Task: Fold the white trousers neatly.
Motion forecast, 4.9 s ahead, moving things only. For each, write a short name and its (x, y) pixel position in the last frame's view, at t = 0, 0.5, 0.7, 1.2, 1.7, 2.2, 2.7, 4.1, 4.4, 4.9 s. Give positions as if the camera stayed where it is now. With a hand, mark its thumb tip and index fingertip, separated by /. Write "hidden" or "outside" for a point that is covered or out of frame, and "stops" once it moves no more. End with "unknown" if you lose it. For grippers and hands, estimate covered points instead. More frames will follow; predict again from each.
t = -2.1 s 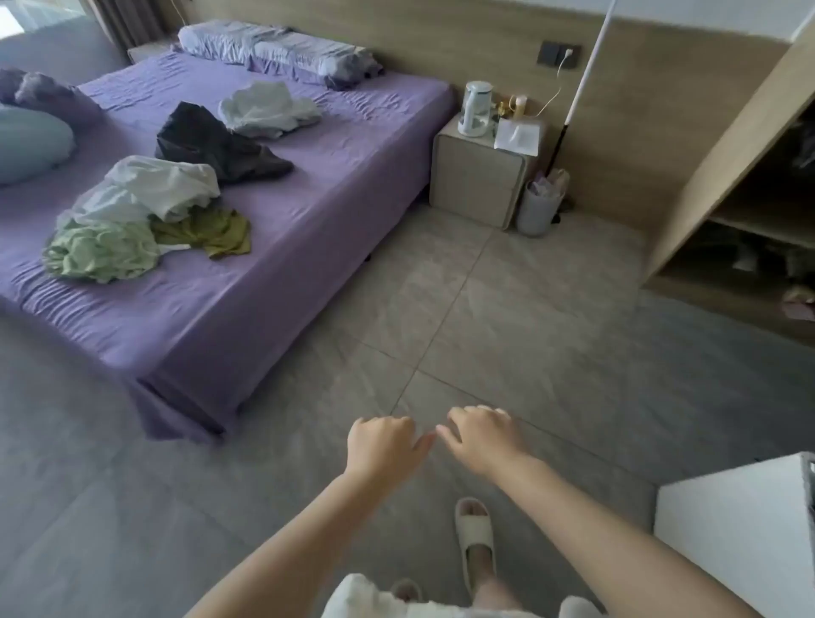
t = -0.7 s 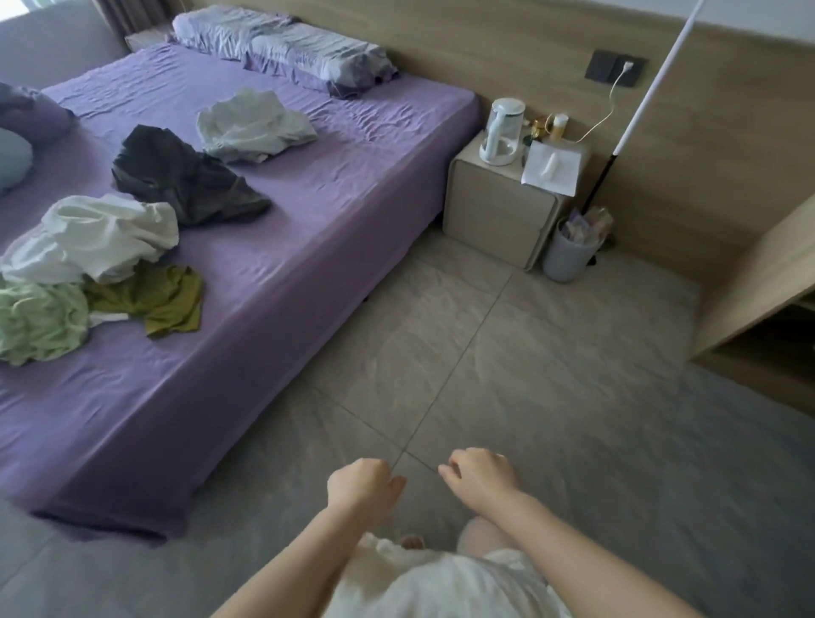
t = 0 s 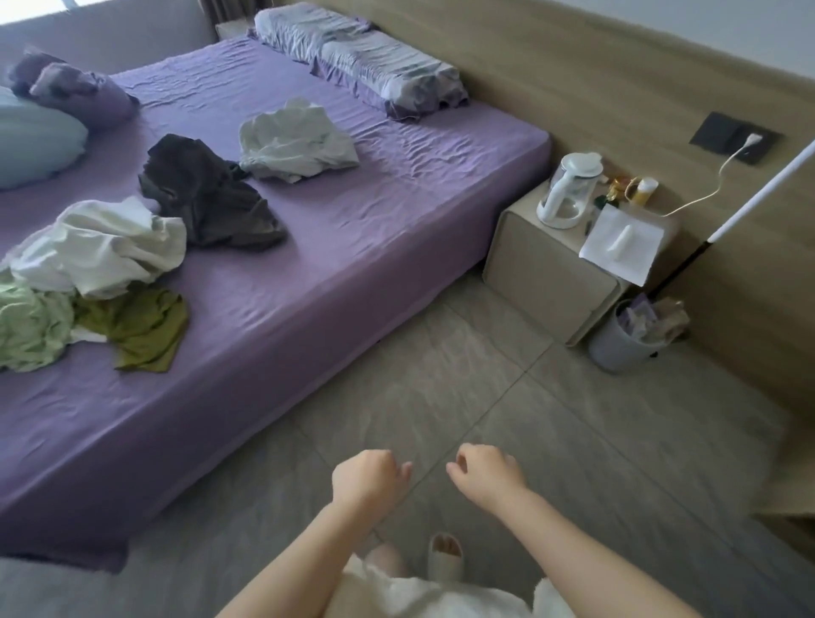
white trousers: (295, 141) (295, 141) (295, 141) (295, 141) (295, 141) (295, 141) (295, 141) (292, 142) (292, 135) (303, 79)
left hand: (408, 458)/(385, 477) (417, 347)/(397, 365) (418, 318)/(401, 333) (444, 236)/(433, 252) (435, 197)/(430, 215) (406, 177)/(401, 191) (372, 146)/(369, 160) (269, 147)/(250, 158) (263, 145)/(262, 139) (278, 75)/(264, 86)
right hand: (449, 457)/(460, 460) (452, 354)/(462, 359) (450, 317)/(459, 322) (473, 233)/(479, 238) (448, 193)/(451, 198) (420, 167)/(424, 172) (383, 136)/(390, 141) (280, 118)/(271, 104) (287, 101)/(295, 106) (295, 10)/(288, 10)

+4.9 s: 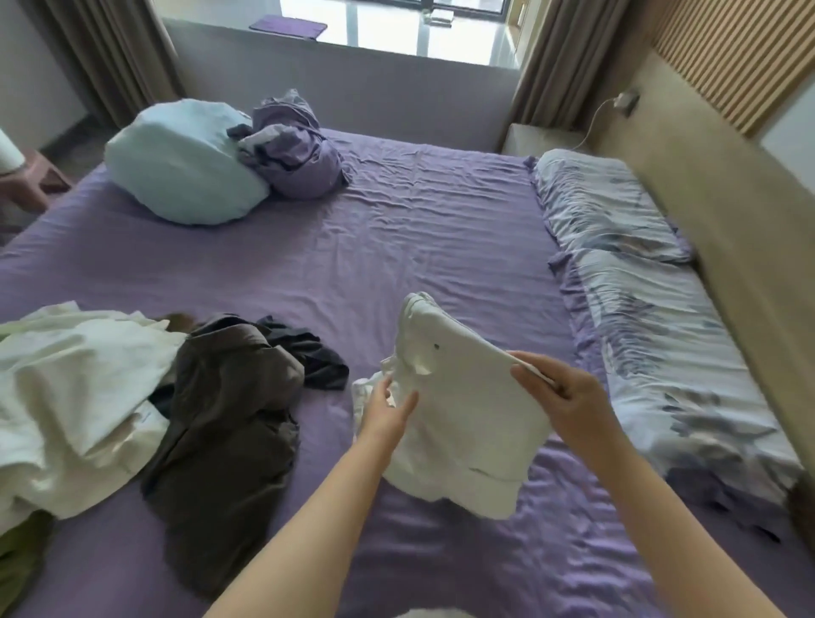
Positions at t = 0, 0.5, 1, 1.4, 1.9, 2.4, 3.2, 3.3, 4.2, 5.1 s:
white trousers: (461, 414) (515, 599) outside outside outside outside (483, 588) (481, 589) (475, 580) (473, 574)
left hand: (418, 390)/(393, 372) (464, 454)/(449, 434) outside/(602, 540) outside/(551, 563) (424, 614)/(425, 575) (367, 531)/(342, 540) (417, 496)/(412, 450) (434, 490)/(443, 453) (471, 557)/(476, 548) (474, 529)/(475, 524)
right hand: (514, 372)/(503, 356) (630, 560)/(624, 556) outside outside outside/(566, 611) (523, 561)/(555, 551) (562, 533)/(569, 497) (547, 529)/(550, 487) (472, 574)/(507, 540) (458, 580)/(490, 534)

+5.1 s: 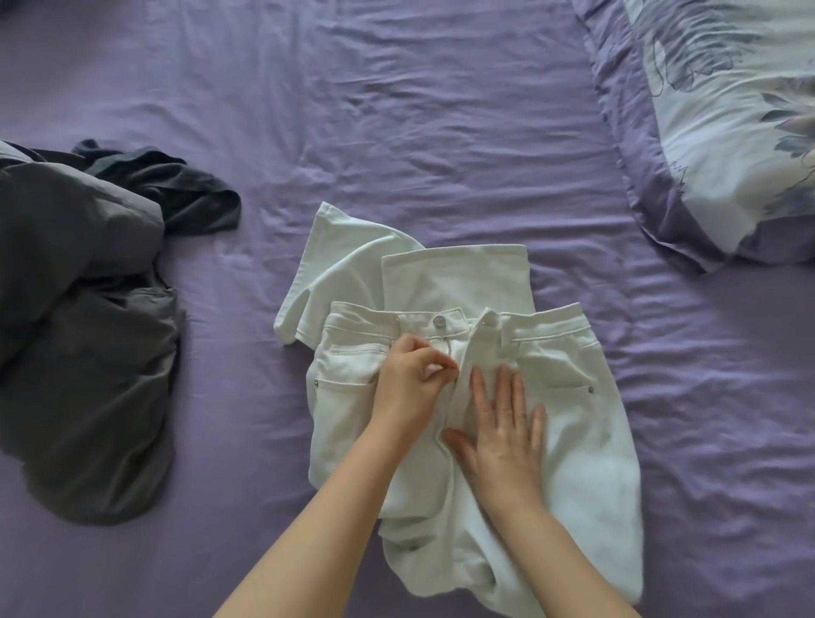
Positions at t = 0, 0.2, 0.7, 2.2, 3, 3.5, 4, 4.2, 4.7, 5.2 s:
white trousers: (465, 420) (465, 417) (470, 412) (487, 444) (497, 493) (470, 433) (487, 438) (503, 464) hidden hidden
left hand: (453, 369)/(454, 362) (458, 328)/(457, 322) (450, 322)/(431, 307) (512, 361)/(496, 368) (501, 413)/(477, 418) (364, 359)/(330, 331) (403, 398)/(389, 373) (343, 358)/(309, 326) unknown
right hand: (440, 435)/(480, 370) (444, 431)/(478, 377) (439, 386)/(454, 333) (495, 343)/(479, 333) (489, 386)/(492, 386) (553, 361)/(571, 324) (556, 351)/(557, 352) (622, 307)/(631, 305) unknown

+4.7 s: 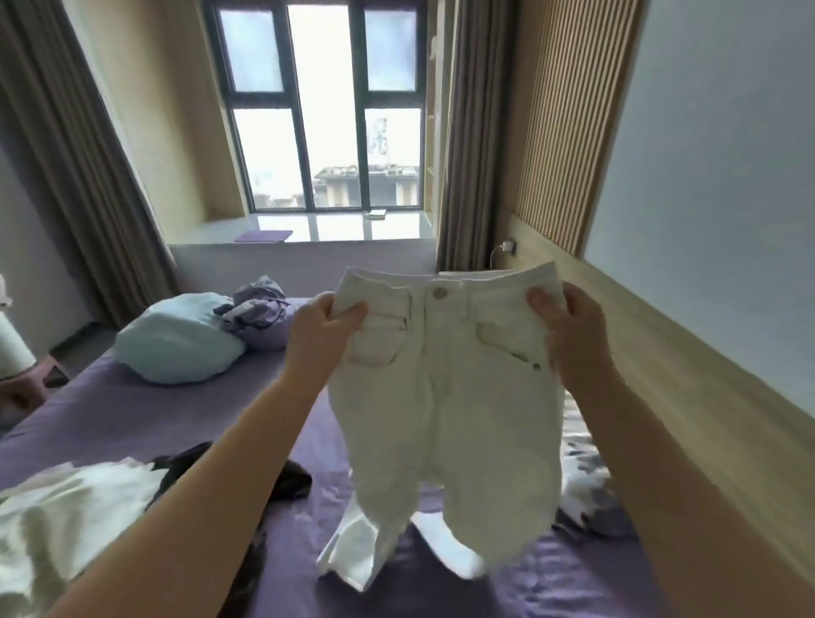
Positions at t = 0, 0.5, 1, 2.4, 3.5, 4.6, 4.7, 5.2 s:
white trousers: (443, 414) (423, 343) (384, 382) (341, 406) (311, 478) (345, 465) (335, 501) outside
left hand: (368, 303)/(356, 321) (370, 163)/(363, 183) (365, 255)/(378, 261) (343, 301)/(390, 251) (247, 342)/(255, 308) (228, 402)/(221, 378) (219, 439)/(208, 416) outside
right hand: (531, 288)/(527, 296) (520, 169)/(524, 166) (368, 265)/(379, 243) (327, 328)/(341, 304) (389, 415)/(383, 419) (442, 331)/(443, 333) (423, 351)/(426, 357) (380, 589)/(378, 571)

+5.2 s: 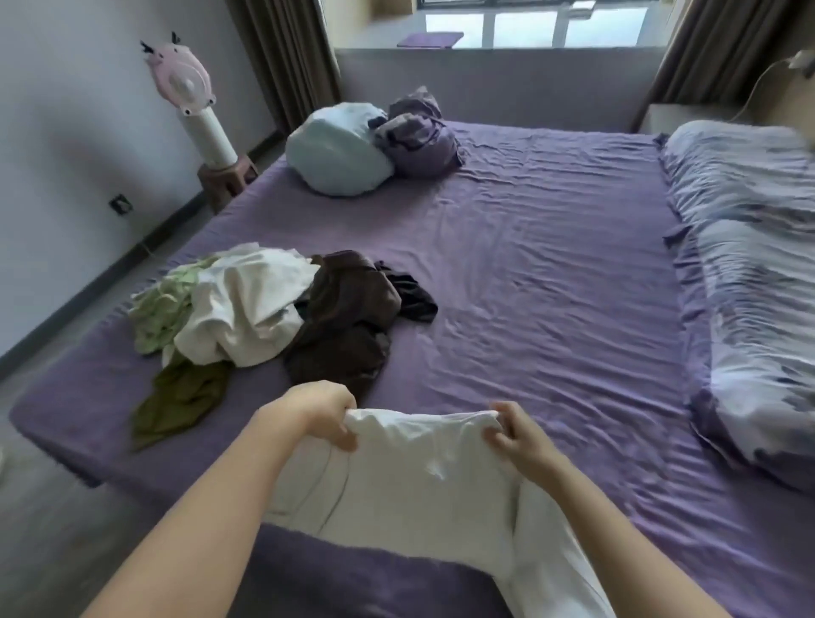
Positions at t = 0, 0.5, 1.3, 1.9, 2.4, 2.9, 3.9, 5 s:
white trousers: (433, 491) (417, 503) (372, 446) (402, 454) (410, 455) (454, 472) (488, 464) (487, 458)
left hand: (352, 444)/(348, 431) (332, 460)/(326, 451) (332, 384)/(335, 361) (397, 418)/(397, 387) (464, 447)/(479, 443) (494, 419)/(492, 417) (635, 490)/(627, 481) (548, 464)/(548, 458)
right hand: (485, 431)/(486, 415) (445, 428)/(440, 429) (399, 395)/(399, 392) (427, 425)/(431, 405) (536, 491)/(544, 487) (590, 475)/(592, 477) (651, 503)/(681, 486) (602, 521)/(613, 511)

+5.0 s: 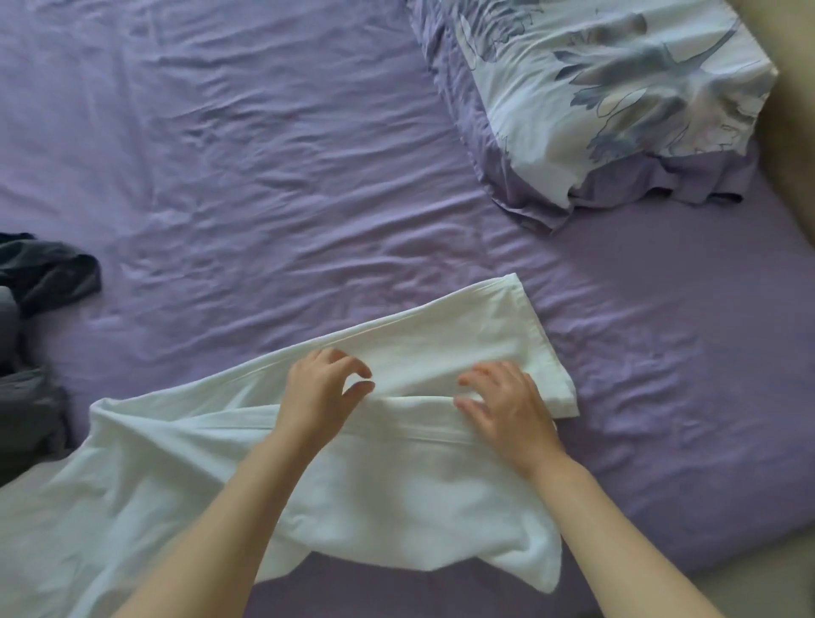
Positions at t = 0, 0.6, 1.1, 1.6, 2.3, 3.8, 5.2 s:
white trousers: (280, 452) (239, 480) (236, 468) (236, 463) (243, 457) (270, 446) (228, 471)
left hand: (368, 383)/(365, 374) (322, 433)/(338, 392) (326, 404)/(334, 399) (336, 352)/(334, 345) (403, 417)/(387, 375) (516, 350)/(509, 288) (321, 517)/(331, 470)
right hand: (459, 404)/(464, 384) (415, 437)/(416, 405) (415, 406)/(421, 396) (471, 338)/(470, 333) (503, 369)/(530, 370) (535, 333)/(541, 331) (371, 486)/(367, 486)

